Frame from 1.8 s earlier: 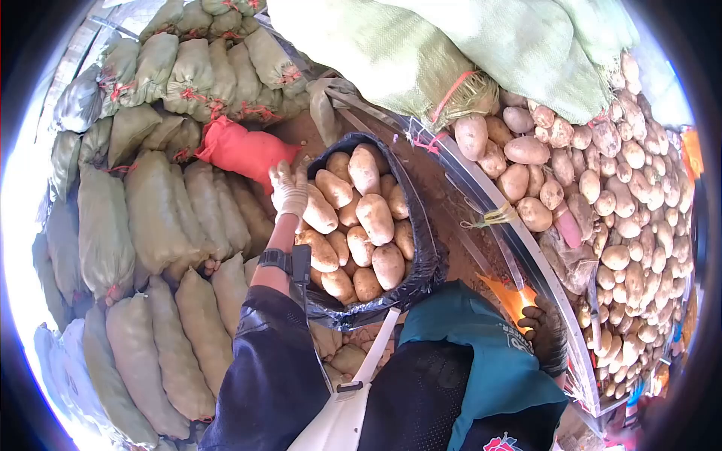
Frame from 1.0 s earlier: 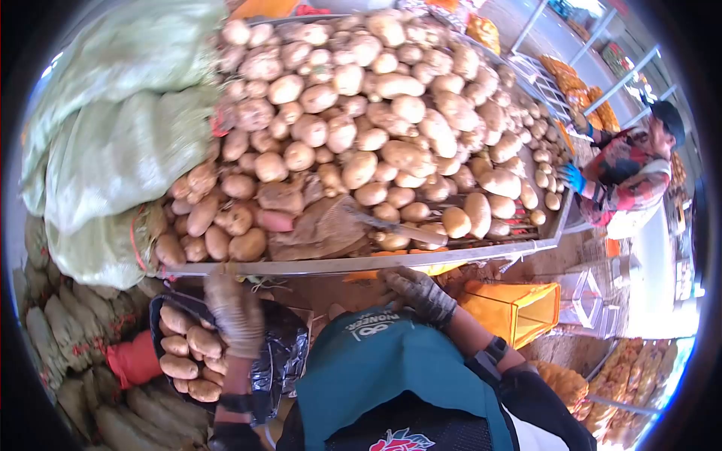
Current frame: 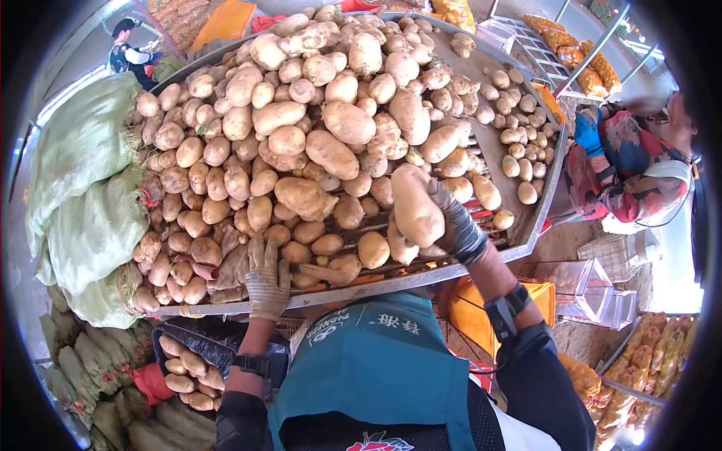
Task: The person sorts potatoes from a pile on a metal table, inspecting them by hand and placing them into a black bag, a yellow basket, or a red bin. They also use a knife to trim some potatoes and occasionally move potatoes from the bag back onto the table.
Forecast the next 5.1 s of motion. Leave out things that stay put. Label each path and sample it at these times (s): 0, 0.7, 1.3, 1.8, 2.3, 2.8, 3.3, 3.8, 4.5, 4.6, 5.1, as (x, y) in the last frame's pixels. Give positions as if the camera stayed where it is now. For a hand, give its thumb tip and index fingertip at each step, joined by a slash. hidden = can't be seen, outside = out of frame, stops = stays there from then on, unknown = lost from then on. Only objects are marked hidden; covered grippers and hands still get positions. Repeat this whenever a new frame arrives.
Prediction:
large oblong pale potato: (416, 207) (200, 347) (198, 390) (180, 378) (185, 378) stops
smooth oval tan potato: (402, 242) (402, 242) hidden hidden hidden (400, 237) (410, 231) (261, 303) (152, 366) (153, 361) (159, 353)
left hand: (285, 263)/(273, 238) (177, 336)/(203, 312) (180, 378)/(196, 366) (182, 371)/(174, 372) (192, 371)/(182, 371) (202, 341)/(180, 332) (227, 342)/(203, 325) (211, 343)/(223, 306) (149, 358)/(148, 358) (149, 352)/(144, 355) (158, 346)/(152, 345)
right hand: (433, 181)/(402, 182) (201, 318)/(197, 319) (192, 353)/(196, 349) (199, 335)/(206, 334) (243, 329)/(247, 320) (398, 260)/(405, 221) (423, 228)/(415, 212) (273, 321)/(270, 282) (217, 345)/(229, 331) (213, 344)/(226, 330) (224, 344)/(236, 331)

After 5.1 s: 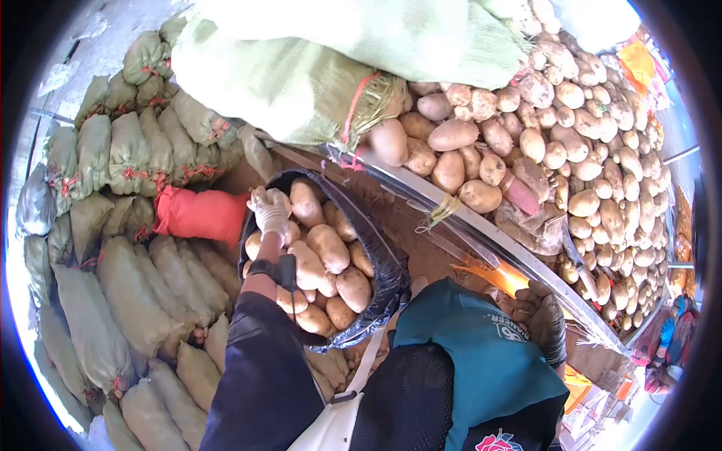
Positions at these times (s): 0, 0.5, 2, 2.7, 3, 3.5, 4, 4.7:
long dirt-speckled potato: (630, 217) (630, 217) (630, 217) (638, 249) (637, 277) (571, 279) (498, 307) (317, 307)
left hand: (275, 192)/(262, 185) (272, 191)/(256, 184) (567, 240)/(574, 213) (566, 237)/(578, 211) (571, 240)/(581, 212) (581, 230)/(586, 233) (488, 250)/(509, 253) (333, 302)/(315, 286)
right hand: (549, 296)/(530, 282) (549, 312)/(537, 300) (609, 282)/(615, 262) (647, 263)/(640, 249) (648, 291)/(634, 268) (603, 278)/(604, 261) (483, 265)/(474, 251) (476, 266)/(464, 271)

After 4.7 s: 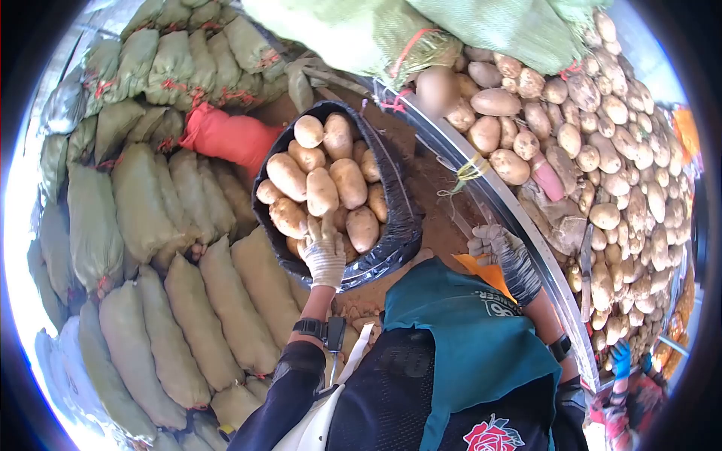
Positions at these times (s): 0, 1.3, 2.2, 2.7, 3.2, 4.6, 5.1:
plump oval potato: (659, 251) (659, 251) (656, 248) (637, 309) (614, 299) (634, 215) hidden
long tapered potato: (659, 206) (659, 206) (659, 206) (659, 206) (659, 206) (629, 152) (654, 210)
left hand: (339, 236)/(326, 214) (581, 266)/(597, 243) (583, 269)/(597, 240) (586, 264)/(599, 238) (588, 262)/(599, 236) (586, 259)/(597, 230) (588, 258)/(595, 228)
right hand: (491, 229)/(477, 232) (621, 346)/(626, 343) (654, 262)/(670, 245) (659, 325)/(654, 294) (638, 305)/(635, 290) (635, 143)/(635, 135) (673, 227)/(673, 198)

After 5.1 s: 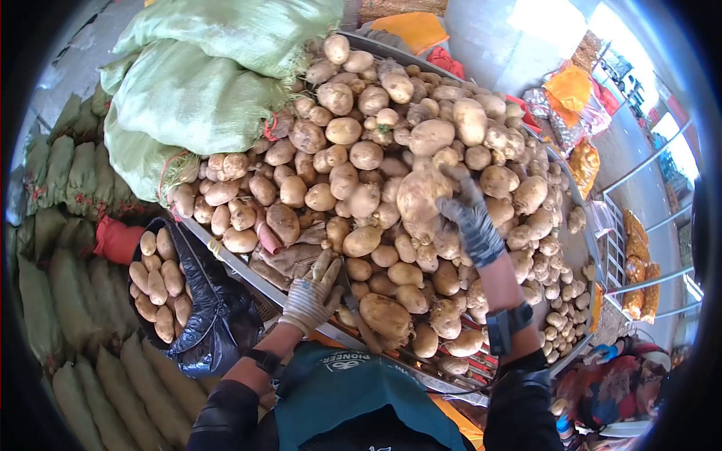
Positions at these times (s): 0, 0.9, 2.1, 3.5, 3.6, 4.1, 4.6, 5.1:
long tapered potato: (423, 201) (442, 194) (442, 194) hidden hidden hidden hidden hidden
large oval yellowish potato: (469, 121) (473, 119) (410, 290) (200, 345) (204, 348) (220, 357) (241, 350) (211, 316)
left hand: (341, 292)/(338, 260) (339, 291)/(339, 259) (339, 291)/(338, 261) (218, 362)/(174, 311) (222, 365)/(177, 316) (233, 378)/(196, 325) (241, 377)/(220, 318) (191, 293)/(210, 285)
right hand: (439, 204)/(441, 170) (464, 125)/(485, 104) (450, 275)/(397, 258) (184, 356)/(192, 324) (194, 354)/(197, 322) (217, 342)/(218, 334) (220, 321)/(230, 317) (190, 332)/(198, 291)

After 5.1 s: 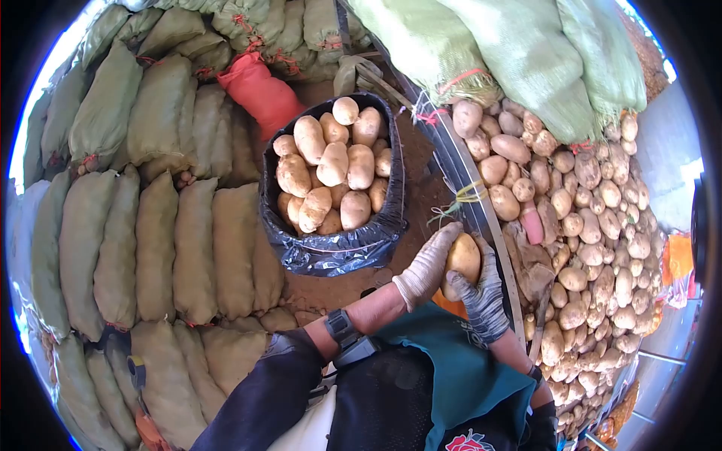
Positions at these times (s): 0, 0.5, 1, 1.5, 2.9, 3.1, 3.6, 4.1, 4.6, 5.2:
large oblong pale potato: (333, 163) (333, 163) (331, 165) (291, 185) (334, 166) (336, 169) stops
large oval yellowish potato: (461, 265) (428, 213) (406, 208) (359, 180) (372, 144) (380, 145) stops
left hand: (452, 225)/(465, 227) (381, 195)/(376, 172) (350, 167)/(338, 133) (299, 192)/(271, 167) (349, 167)/(318, 144) (346, 168)/(320, 144) unknown
right hand: (448, 275)/(476, 234) (452, 188)/(428, 190) (437, 182)/(391, 189) (350, 169)/(364, 154) (372, 160)/(376, 133) (385, 162)/(386, 135) (388, 160)/(388, 134) (396, 203)/(403, 181) (423, 249)/(425, 238) (430, 261)/(432, 257)

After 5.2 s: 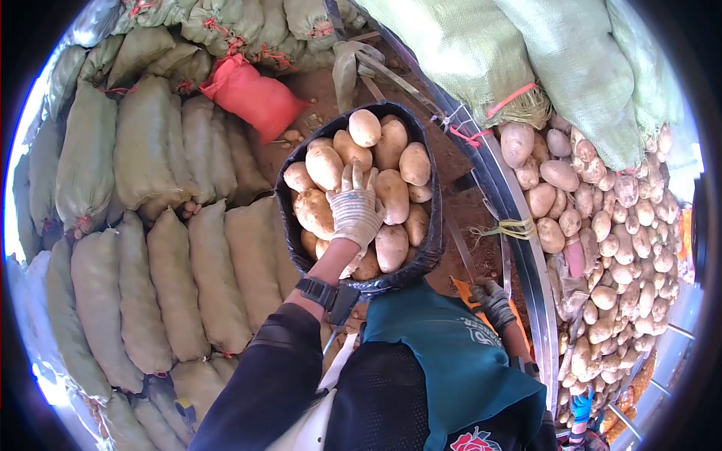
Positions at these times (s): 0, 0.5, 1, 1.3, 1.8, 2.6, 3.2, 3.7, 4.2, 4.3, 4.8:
left hand: (376, 201)/(370, 168) (364, 206)/(354, 172) (330, 210)/(301, 181) (336, 218)/(302, 187) (299, 204)/(300, 189) (319, 197)/(299, 182) (388, 194)/(370, 152) (383, 202)/(373, 166) (402, 202)/(393, 167) (464, 232)/(471, 197) (576, 298)/(590, 275)
right hand: (472, 289)/(472, 281) (481, 290)/(482, 281) (473, 289)/(476, 281) (475, 299)/(480, 291) (477, 308)/(479, 305) (477, 306)/(481, 305) (471, 308)/(472, 303) (473, 318)/(472, 317) (492, 352)/(490, 352) (498, 360)/(495, 358) (529, 411)/(523, 407)

